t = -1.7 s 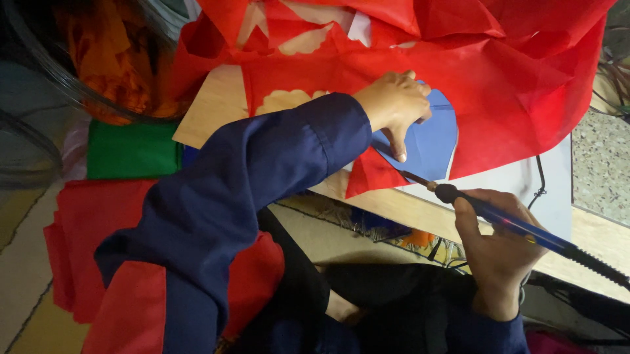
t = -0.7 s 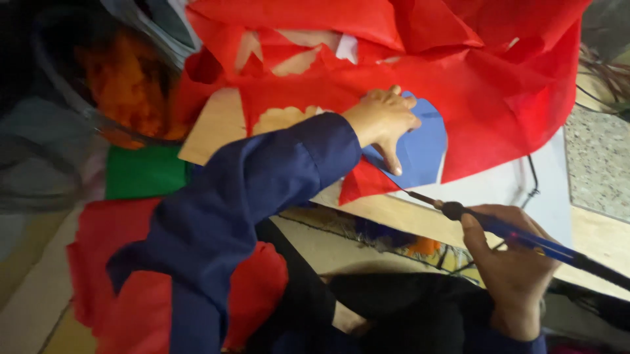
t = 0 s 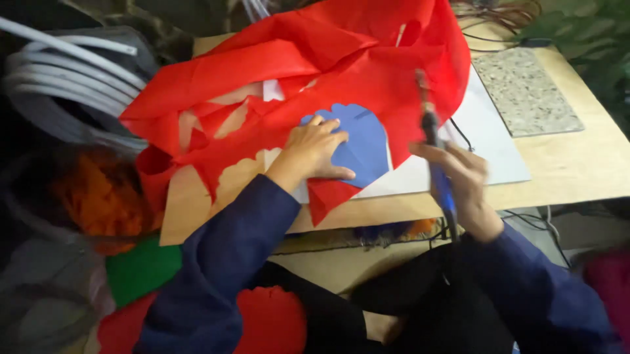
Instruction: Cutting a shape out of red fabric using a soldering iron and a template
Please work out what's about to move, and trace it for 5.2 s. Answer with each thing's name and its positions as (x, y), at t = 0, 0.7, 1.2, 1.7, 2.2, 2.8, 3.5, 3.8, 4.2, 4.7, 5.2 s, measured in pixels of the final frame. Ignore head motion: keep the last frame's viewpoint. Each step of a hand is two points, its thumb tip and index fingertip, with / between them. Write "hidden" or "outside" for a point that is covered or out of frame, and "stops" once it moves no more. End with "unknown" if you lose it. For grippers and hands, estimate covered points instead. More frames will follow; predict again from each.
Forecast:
blue soldering iron: (436, 162) (374, 134) (371, 138) (373, 137) (373, 140) (379, 140) (417, 176) (383, 183) (375, 184) (373, 181) (379, 180)
large red fabric sheet: (335, 79) (335, 79) (324, 92) (330, 88) (328, 84) stops
left hand: (351, 178)/(343, 140) (354, 180)/(346, 146) (343, 203)/(349, 195) (323, 201)/(328, 208) (315, 146)/(317, 143) (325, 174)/(326, 148) (323, 173)/(320, 138) stops
right hand: (425, 165)/(417, 149) (363, 164)/(360, 132) (363, 166)/(360, 137) (363, 166)/(362, 136) (363, 166)/(361, 138) (368, 158)/(365, 138) (397, 177)/(404, 166) (360, 179)/(367, 170) (353, 179)/(358, 172) stops

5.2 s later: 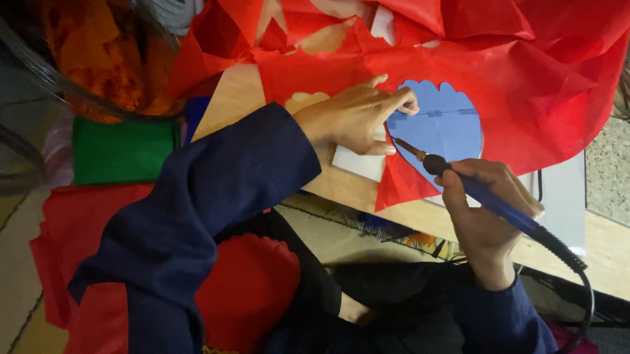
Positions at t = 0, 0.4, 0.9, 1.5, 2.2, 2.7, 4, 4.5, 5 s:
blue soldering iron: (474, 190) (490, 192) (503, 199) (506, 203) (484, 184) (471, 175) (462, 171) (455, 164) (454, 164)
left hand: (387, 150)/(407, 109) (388, 151)/(408, 112) (389, 151)/(411, 109) (387, 151)/(410, 110) (387, 149)/(408, 109) (384, 152)/(407, 110) (384, 154)/(415, 97) stops
right hand: (447, 176)/(457, 171) (460, 176)/(470, 169) (469, 187)/(481, 177) (471, 192)/(485, 184) (453, 172)/(465, 163) (442, 161)/(452, 154) (438, 156)/(451, 152) (428, 150)/(442, 146) (427, 148)/(439, 146)

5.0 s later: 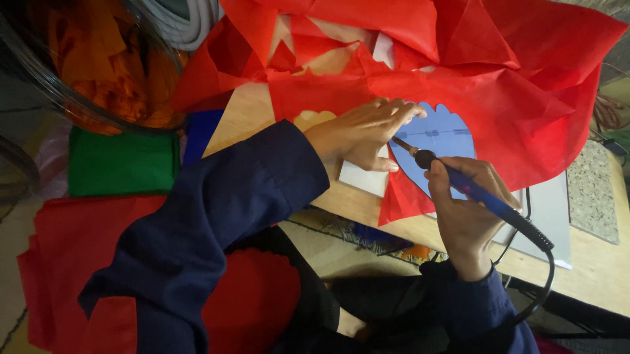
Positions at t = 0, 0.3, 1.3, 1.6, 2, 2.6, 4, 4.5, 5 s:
blue soldering iron: (460, 182) (459, 181) (462, 190) (458, 185) (452, 181) (481, 205) (445, 155) (446, 156) (447, 148)
large red fabric sheet: (428, 74) (428, 74) (428, 74) (428, 74) (428, 74) (428, 74) (424, 78) (428, 69) (454, 62)
left hand: (388, 167)/(422, 114) (388, 167)/(422, 115) (387, 167)/(419, 117) (388, 167)/(420, 117) (388, 167)/(418, 116) (388, 166)/(419, 114) (376, 140)/(369, 133) (373, 125)/(382, 105) (410, 157)/(410, 138)
right hand: (434, 165)/(447, 164) (433, 166)/(446, 165) (434, 177)/(446, 172) (431, 172)/(442, 165) (426, 167)/(437, 162) (451, 193)/(461, 187) (417, 168)/(435, 154) (418, 169)/(436, 154) (422, 165)/(439, 144)

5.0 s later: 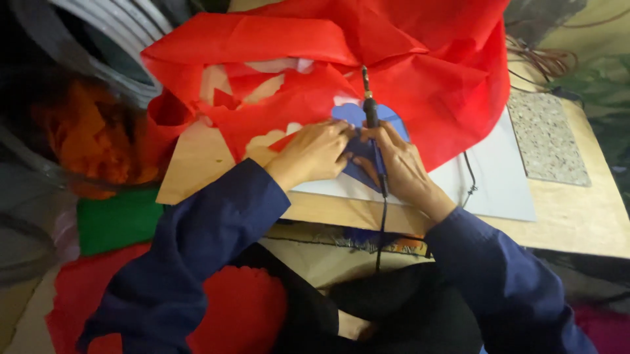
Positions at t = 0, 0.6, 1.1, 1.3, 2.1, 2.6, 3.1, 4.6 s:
blue soldering iron: (375, 138) (574, 151) (541, 140) stops
blue petal template: (366, 145) (366, 145) (366, 145) (366, 145) (366, 145) (366, 145) (356, 137) (393, 246)
large red fabric sheet: (354, 69) (354, 69) (354, 69) (354, 69) (341, 55) (353, 46) (351, 69) (351, 69)
left hand: (349, 155)/(347, 138) (337, 152)/(359, 139) (349, 154)/(356, 140) (347, 154)/(354, 139) (358, 161)/(360, 136) (356, 161)/(359, 134) (354, 161)/(346, 126) (347, 334)/(351, 302)
right hand: (358, 160)/(363, 137) (576, 166)/(566, 146) (553, 145)/(527, 125) (554, 151)/(526, 123) (360, 100)/(354, 89) (396, 89)/(390, 71) (378, 122)/(392, 108) (440, 239)/(444, 223)

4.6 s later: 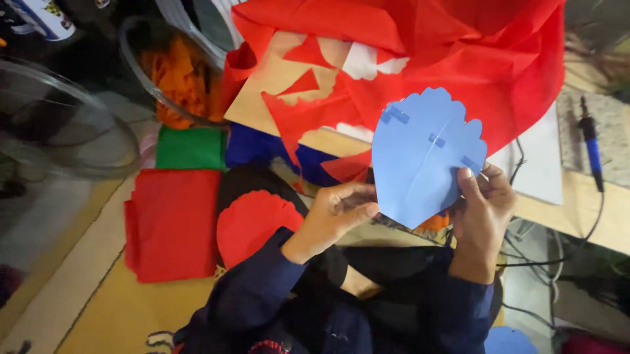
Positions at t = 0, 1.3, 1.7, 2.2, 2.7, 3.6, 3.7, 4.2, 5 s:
blue petal template: (427, 155) (350, 173) (346, 189) (425, 200) (465, 134) (404, 120) stops
single red fabric petal: hidden hidden hidden (322, 227) (218, 185) (269, 236) (271, 234) (265, 217) (263, 223)
left hand: (375, 212)/(382, 197) (313, 209)/(323, 194) (331, 238)/(328, 239) (283, 235)/(299, 224) (193, 219)/(206, 209) (239, 250)/(247, 245) (233, 238)/(235, 224) (226, 229)/(221, 214) (235, 249)/(236, 222)
right hand: (466, 172)/(472, 163) (381, 197)/(418, 161) (346, 238)/(339, 203) (485, 204)/(475, 211) (456, 150)/(454, 135) (295, 224)/(300, 206) (289, 225)/(295, 208) (292, 212)/(302, 186) (285, 226)/(299, 189)

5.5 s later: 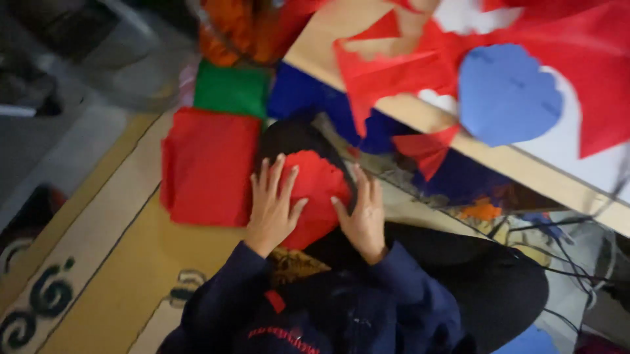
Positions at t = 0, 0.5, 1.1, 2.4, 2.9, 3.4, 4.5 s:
stack of red fabric petals: (310, 197) (312, 197) (310, 201) (314, 197) (320, 195) (324, 200) (333, 201)
left hand: (307, 196)/(297, 166) (291, 198)/(270, 184) (310, 210)/(314, 184) (304, 210)/(310, 221) (318, 222)/(315, 194) (319, 226)/(316, 193) (319, 229)/(320, 193)
right hand: (330, 201)/(354, 166) (331, 211)/(348, 176) (323, 210)/(330, 185) (325, 207)/(318, 205) (323, 210)/(322, 205) (328, 212)/(339, 203) (343, 200)/(336, 202)

